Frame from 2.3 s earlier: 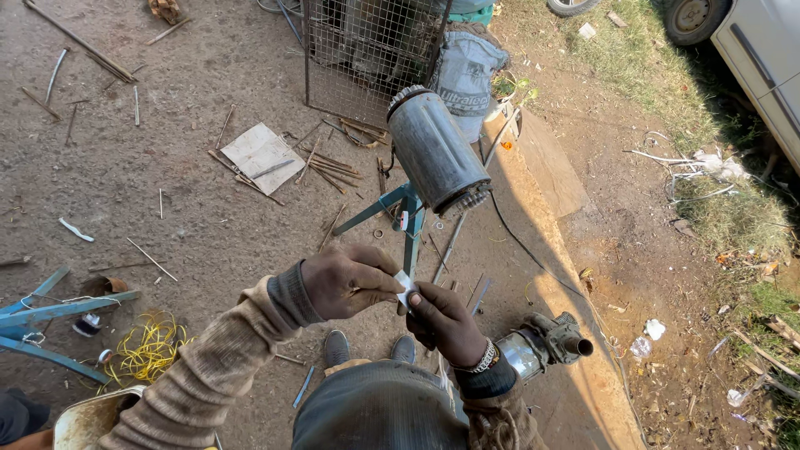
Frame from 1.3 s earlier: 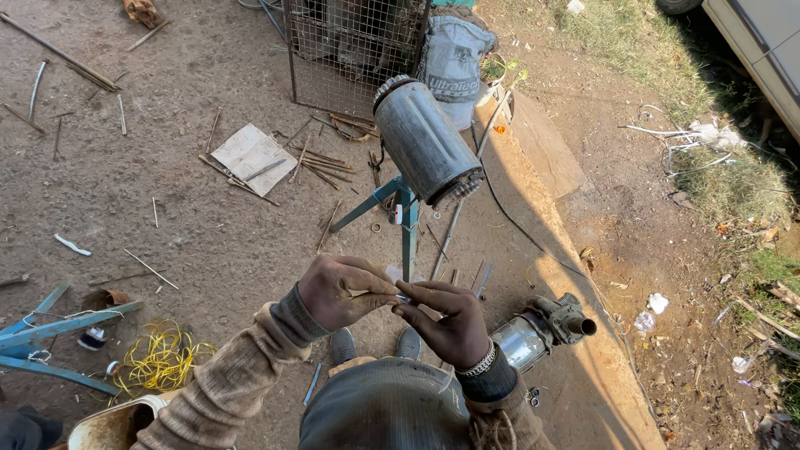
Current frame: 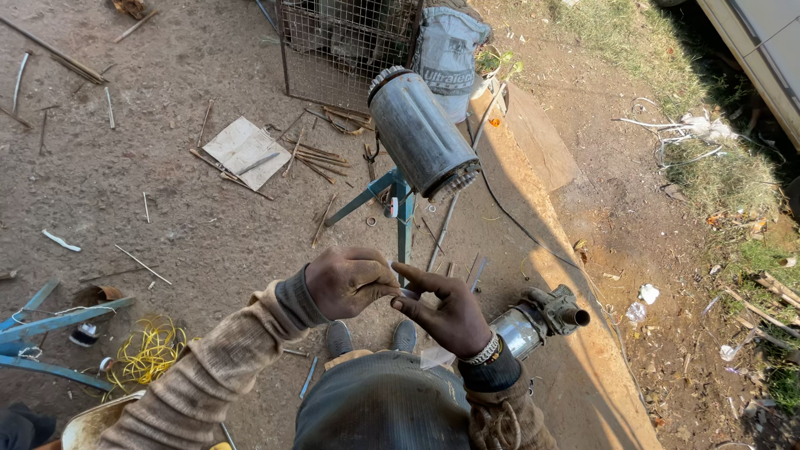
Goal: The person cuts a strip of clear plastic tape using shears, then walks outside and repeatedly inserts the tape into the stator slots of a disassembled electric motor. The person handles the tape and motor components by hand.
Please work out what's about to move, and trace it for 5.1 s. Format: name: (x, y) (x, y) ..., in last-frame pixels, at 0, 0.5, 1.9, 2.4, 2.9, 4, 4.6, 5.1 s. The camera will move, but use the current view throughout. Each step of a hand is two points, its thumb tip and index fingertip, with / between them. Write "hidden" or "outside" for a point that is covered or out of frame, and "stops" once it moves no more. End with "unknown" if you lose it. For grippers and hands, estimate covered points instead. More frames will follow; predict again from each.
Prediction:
clear plastic strip: (399, 283) (404, 284) hidden (386, 302) (385, 303) (339, 289) (351, 261) (318, 339)
curled translucent plastic strip: hidden hidden (295, 305) (369, 266) (338, 264) (310, 314) (268, 355) (231, 313)
left hand: (396, 296)/(394, 284) (396, 288)/(395, 277) (380, 330)/(383, 316) (385, 286)/(386, 283) (360, 281)/(361, 256) (328, 305)/(323, 293) (343, 297)/(334, 286) (257, 298)/(259, 294)
right hand: (401, 303)/(395, 283) (404, 297)/(401, 290) (449, 270)/(447, 265) (403, 317)/(399, 298) (393, 321)/(402, 287) (363, 283)/(362, 285) (333, 269)/(330, 270) (347, 288)/(343, 289)

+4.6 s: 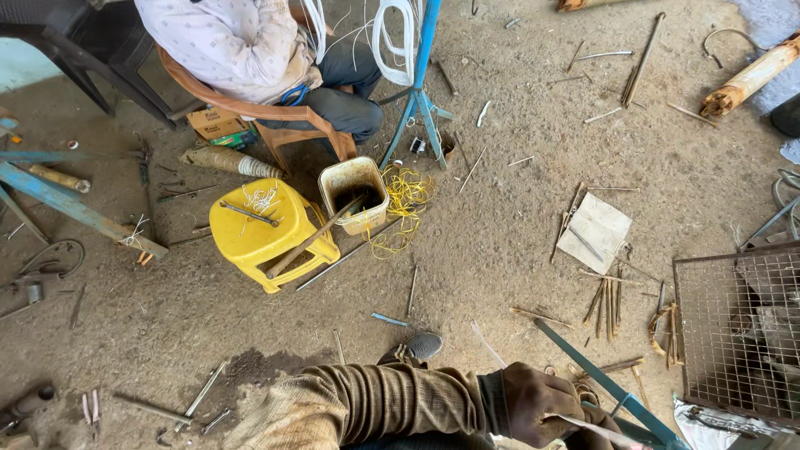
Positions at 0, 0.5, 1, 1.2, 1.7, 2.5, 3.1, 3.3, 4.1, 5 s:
clear plastic strip: (600, 431) (496, 387) (594, 433) outside outside outside outside outside outside outside
curled translucent plastic strip: (488, 346) (516, 302) (507, 416) (588, 420) outside outside outside outside (790, 369) outside
left hand: (571, 436)/(578, 421) (536, 326)/(538, 326) (494, 441)/(485, 431) outside/(578, 444) outside outside outside outside (784, 393)/(762, 388) outside
right hand: (569, 397)/(563, 389) (554, 417)/(547, 407) outside outside outside outside outside outside outside outside

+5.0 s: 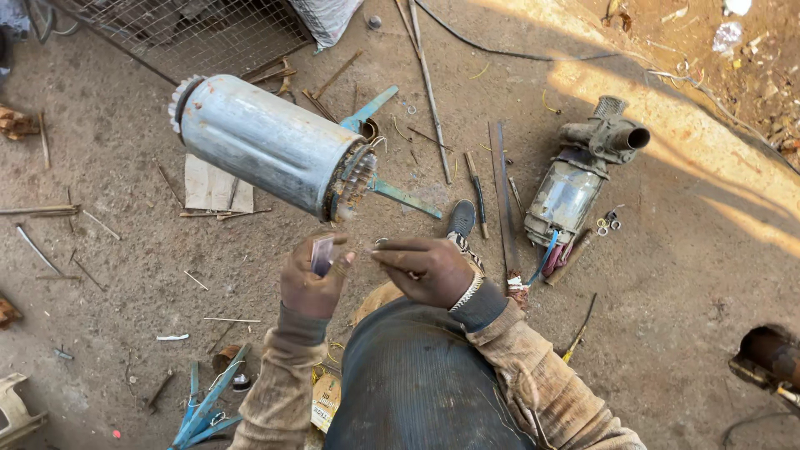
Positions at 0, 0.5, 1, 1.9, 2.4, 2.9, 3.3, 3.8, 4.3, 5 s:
clear plastic strip: (362, 254) (430, 302) (351, 280) hidden hidden (356, 197) (356, 198) (356, 201) (356, 203) (369, 212)
curled translucent plastic strip: (322, 255) (278, 296) (249, 323) (292, 194) (300, 193) (290, 290) (249, 373) (288, 355) (286, 351) (274, 364)
left hand: (358, 257)/(353, 244) (522, 447)/(562, 444) (314, 303)/(314, 287) (361, 233)/(357, 231) (363, 229)/(359, 222) (325, 303)/(340, 278) (307, 355)/(307, 328) (325, 349)/(319, 327) (324, 345)/(317, 322) (322, 346)/(313, 323)
right hand: (384, 270)/(373, 255) (394, 222)/(388, 209) (461, 221)/(458, 206) (473, 266)/(474, 249) (469, 257)/(469, 240) (377, 233)/(365, 214) (358, 213)/(347, 200) (355, 214)/(345, 196) (361, 218)/(355, 191) (366, 223)/(366, 199)

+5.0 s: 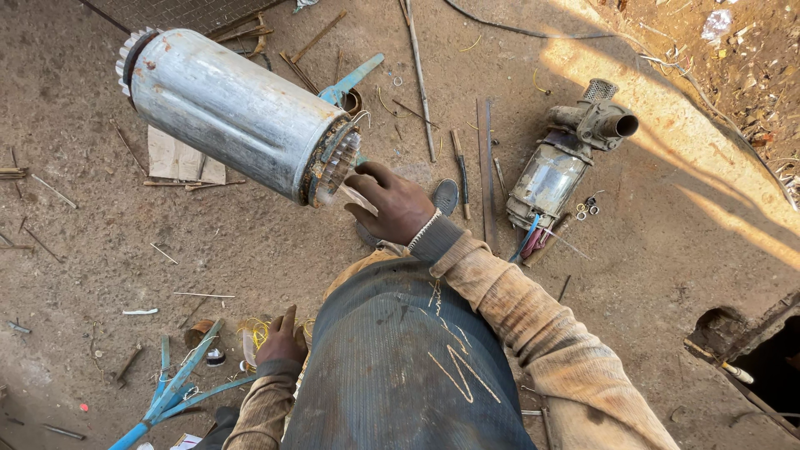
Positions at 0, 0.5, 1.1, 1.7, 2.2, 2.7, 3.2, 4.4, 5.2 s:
clear plastic strip: (355, 196) (350, 194) (341, 187) (345, 190) (347, 185) (341, 184) (344, 191) (336, 178) hidden
curled translucent plastic strip: (249, 347) (256, 341) hidden hidden hidden hidden hidden (257, 361) (336, 248)
left hand: (300, 329)/(291, 305) (302, 327)/(292, 305) (307, 333)/(296, 311) (306, 337)/(294, 316) (308, 337)/(297, 315) (308, 339)/(296, 317) (309, 336)/(296, 315) (305, 333)/(292, 313) (358, 253)/(365, 248)
right hand: (351, 208)/(351, 182) (361, 212)/(362, 198) (348, 196)/(350, 188) (359, 202)/(364, 195) (355, 199)/(360, 191) (347, 200)/(350, 192) (351, 194)/(354, 187) (342, 191)/(340, 179) (358, 244)/(352, 236)

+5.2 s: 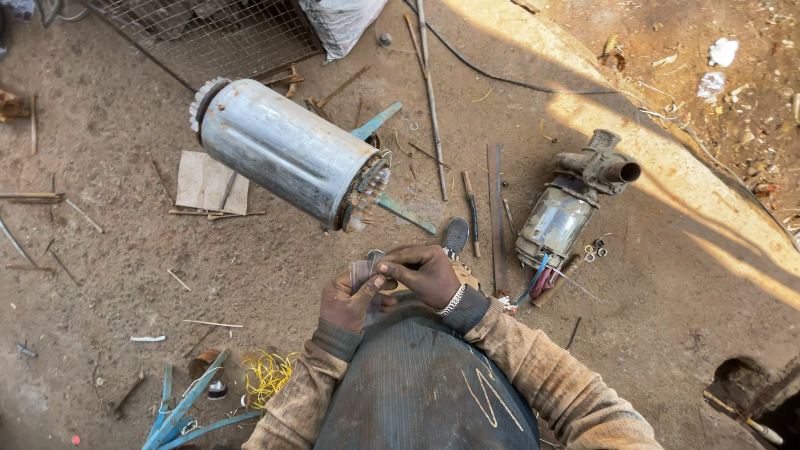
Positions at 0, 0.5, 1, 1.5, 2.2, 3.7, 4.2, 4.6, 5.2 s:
clear plastic strip: hidden hidden (390, 290) (382, 280) (378, 279) (390, 309) (408, 261) (383, 287) hidden
curled translucent plastic strip: (360, 274) (353, 270) (349, 271) (349, 276) (360, 275) (262, 251) (221, 247) (280, 246) (243, 330)
left hand: (381, 279)/(386, 275) (377, 280)/(376, 270) (378, 283)/(376, 280) (380, 282)/(380, 272) (379, 279)/(375, 272) (324, 312)/(335, 306) (321, 287)/(322, 284) (359, 286)/(372, 275) (316, 322)/(314, 300)
right hand: (383, 269)/(377, 262) (409, 272)/(414, 267) (389, 305)/(380, 274) (391, 289)/(387, 272) (385, 288)/(395, 284) (448, 320)/(456, 308) (512, 287)/(517, 272) (406, 310)/(388, 291) (371, 223)/(360, 208)

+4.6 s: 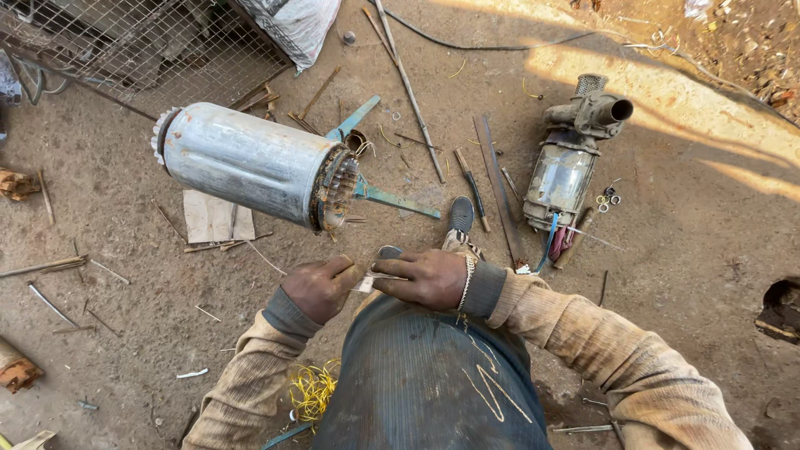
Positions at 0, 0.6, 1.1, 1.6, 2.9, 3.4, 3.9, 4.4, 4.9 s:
clear plastic strip: (375, 278) hidden hidden (353, 217) (347, 215) (354, 214) (342, 213) (346, 214) (354, 214)
curled translucent plastic strip: (265, 257) (258, 347) hidden hidden hidden hidden hidden hidden hidden
left hand: (353, 281)/(363, 268) (327, 326)/(322, 305) (333, 338)/(320, 320) (336, 337)/(323, 318) (337, 345)/(328, 331) (342, 346)/(332, 333) stops
right hand: (401, 295)/(378, 280) (351, 217)/(337, 205) (345, 216)/(336, 198) (375, 237)/(369, 218) (357, 222)/(360, 219) (360, 219)/(361, 215) (355, 220)/(358, 218) (355, 222)/(357, 216) (365, 221)/(366, 218)

